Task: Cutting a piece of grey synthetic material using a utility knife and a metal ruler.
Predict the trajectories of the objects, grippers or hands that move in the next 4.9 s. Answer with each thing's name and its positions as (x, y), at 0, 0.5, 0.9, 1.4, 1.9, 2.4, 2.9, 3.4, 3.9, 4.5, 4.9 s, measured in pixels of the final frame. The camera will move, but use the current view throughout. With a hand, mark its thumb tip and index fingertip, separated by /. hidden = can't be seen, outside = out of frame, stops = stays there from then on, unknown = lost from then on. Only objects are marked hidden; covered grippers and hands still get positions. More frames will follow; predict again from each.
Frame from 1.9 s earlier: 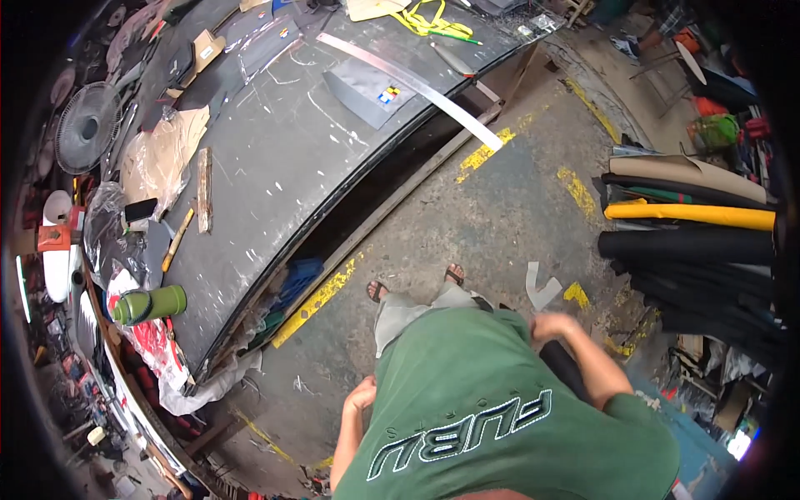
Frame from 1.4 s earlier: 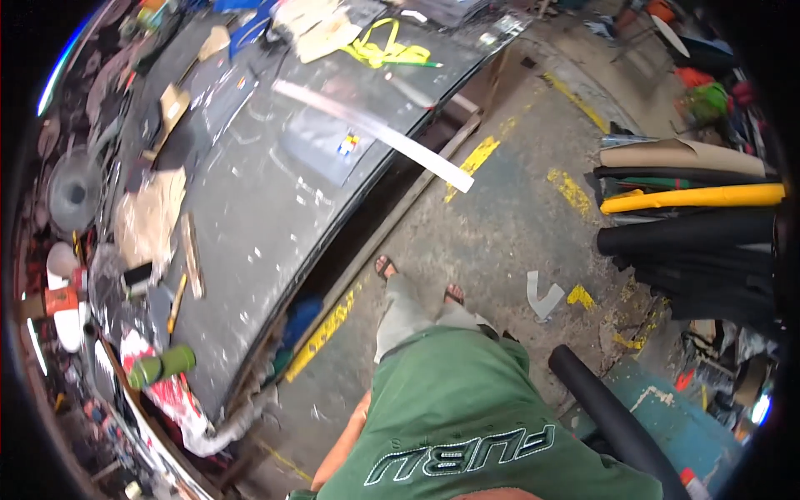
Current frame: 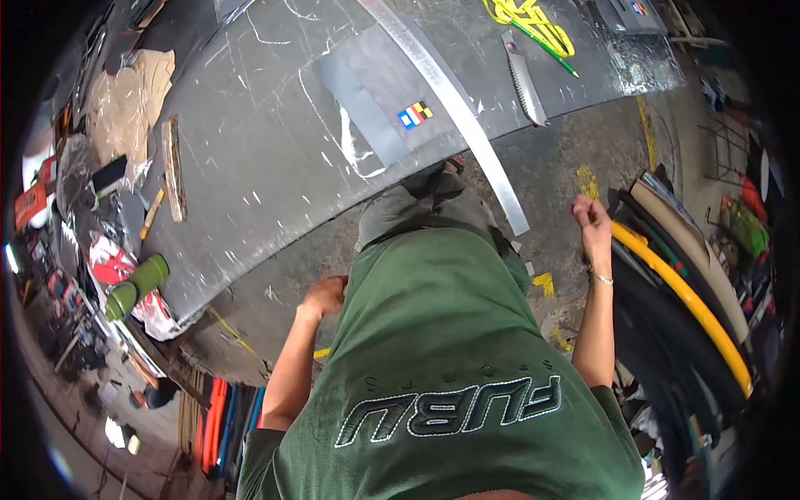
grey utility knife: (524, 82) (524, 82) (524, 82) (519, 72) (518, 162) (495, 149) (496, 146) (497, 145) (498, 146) stops
left hand: (349, 301)/(349, 287) (387, 258)/(376, 237) (425, 120)/(413, 90) (415, 68)/(402, 40) (425, 77)/(397, 40) (424, 80)/(393, 40) unknown
right hand: (580, 207)/(577, 199) (571, 137)/(573, 125) (532, 83)/(543, 68) (514, 87)/(534, 62) (502, 155)/(510, 160) (478, 150)/(483, 155) (477, 143)/(482, 151) (478, 141)/(485, 157) stops

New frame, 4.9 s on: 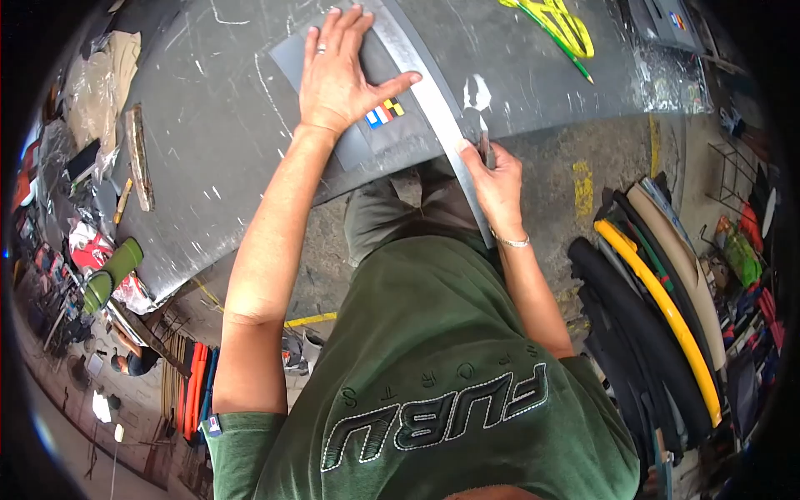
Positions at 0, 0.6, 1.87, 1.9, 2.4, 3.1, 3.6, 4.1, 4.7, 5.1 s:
long metal ruler: (431, 102) (424, 93) (424, 90) (425, 91) (424, 91) (426, 95) (435, 93) (432, 93) (423, 90) (422, 85)
grey utility knife: (486, 150) (488, 152) (487, 152) (487, 152) (487, 151) (482, 144) (489, 144) (486, 143) (487, 131) (484, 132)
right hand: (463, 144)/(470, 159) (463, 146)/(469, 159) (463, 145)/(470, 161) (463, 146)/(470, 161) (464, 146)/(473, 164) (460, 139)/(465, 150) (460, 139)/(463, 148) (461, 140)/(462, 148) (464, 133)/(463, 139) (463, 130)/(461, 141)

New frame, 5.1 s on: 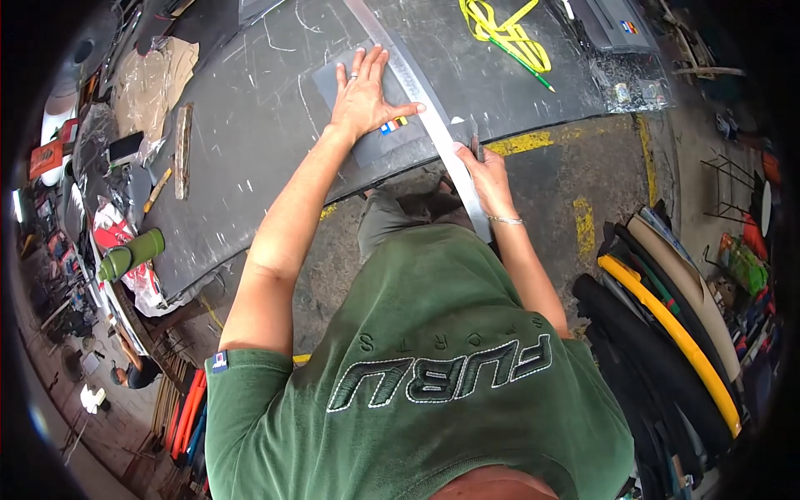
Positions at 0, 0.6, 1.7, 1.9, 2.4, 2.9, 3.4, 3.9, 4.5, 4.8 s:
long metal ruler: (426, 107) (426, 110) (429, 113) (429, 112) (432, 113) (437, 121) (438, 126) (444, 128) stops
grey utility knife: (478, 149) (477, 148) (477, 149) (482, 151) (507, 157) (420, 66) (419, 67) (422, 67) (420, 74) (424, 82)
right hand: (460, 147)/(459, 158) (460, 147)/(457, 154) (459, 148)/(460, 156) (464, 148)/(470, 154) (499, 158)/(512, 132) (435, 82)/(428, 50) (432, 78)/(421, 47) (434, 80)/(421, 49) (433, 77)/(425, 49) (440, 91)/(431, 60)

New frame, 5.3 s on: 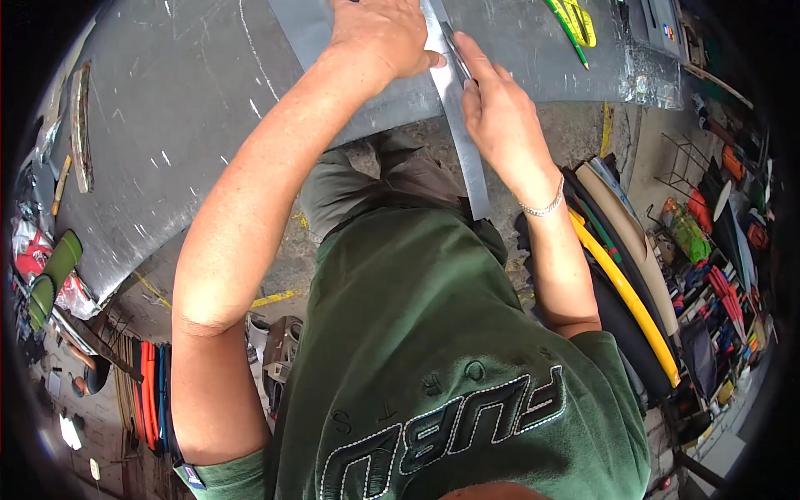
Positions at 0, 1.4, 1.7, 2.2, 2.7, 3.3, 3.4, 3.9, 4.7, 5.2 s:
long metal ruler: (444, 69) (437, 63) (437, 69) (439, 69) (440, 69) (442, 63) (440, 61) (425, 40) (430, 34) (552, 46)
grey utility knife: (458, 57) (476, 23) (448, 25) (450, 29) (446, 35) (443, 17) (454, 12) (677, 95) (487, 118) (565, 131)
grey synthetic sheet with flag logo: (360, 37) (386, 42) (386, 52) (386, 51) (386, 50) (377, 40) (379, 32) (362, 37) (393, 49) (391, 37)
left hand: (438, 58)/outside (421, 36)/outside (429, 46)/outside unknown
right hand: (476, 87)/(465, 36) outside outside outside outside outside outside (662, 102)/(666, 70) (483, 111)/(488, 111) (555, 116)/(543, 115)

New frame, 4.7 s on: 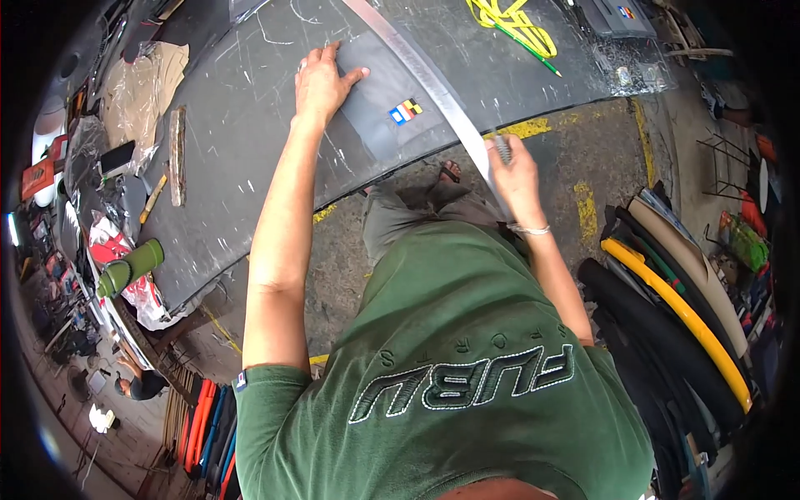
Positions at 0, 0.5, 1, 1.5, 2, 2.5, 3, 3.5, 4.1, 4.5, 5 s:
long metal ruler: (436, 87) (526, 70) (504, 62) (524, 57) (427, 86) (405, 104) (405, 110) (405, 114) (406, 117) stops
grey utility knife: (501, 149) (569, 143) (559, 166) (567, 164) (491, 168) (466, 169) (468, 168) (468, 172) (465, 177) (476, 167) (475, 161)
grey synthetic sheet with flag logo: (390, 95) (382, 84) (440, 73) stops
left hand: (369, 68)/(340, 42) (331, 83)/(321, 79) (376, 116)/(348, 102) (396, 111)/(352, 78) (394, 113)/(349, 67) (391, 87)/(356, 53) (378, 81)/(364, 57) (376, 85)/(357, 58) (366, 85)/(355, 60) (379, 86)/(356, 60) (388, 87)/(365, 59)
right hand: (495, 142)/(503, 144) (554, 131)/(549, 136) (544, 155)/(541, 166) (547, 154)/(547, 164) (470, 159)/(485, 155) (452, 160)/(474, 170) (450, 162)/(467, 167) (449, 165)/(456, 172) (449, 170)/(458, 172) (456, 160)/(460, 166) (454, 158)/(460, 164)

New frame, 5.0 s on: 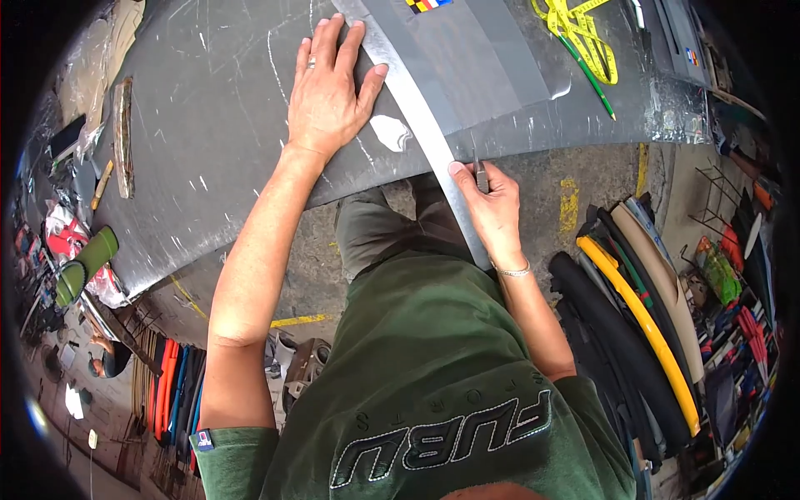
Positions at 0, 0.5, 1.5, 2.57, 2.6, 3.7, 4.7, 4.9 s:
long metal ruler: (416, 112) (417, 112) (419, 113) (419, 112) (419, 111) (403, 90) (402, 85) (410, 102)
grey utility knife: (481, 176) (483, 172) (483, 166) (484, 166) (485, 166) (491, 185) (494, 190) (495, 191)

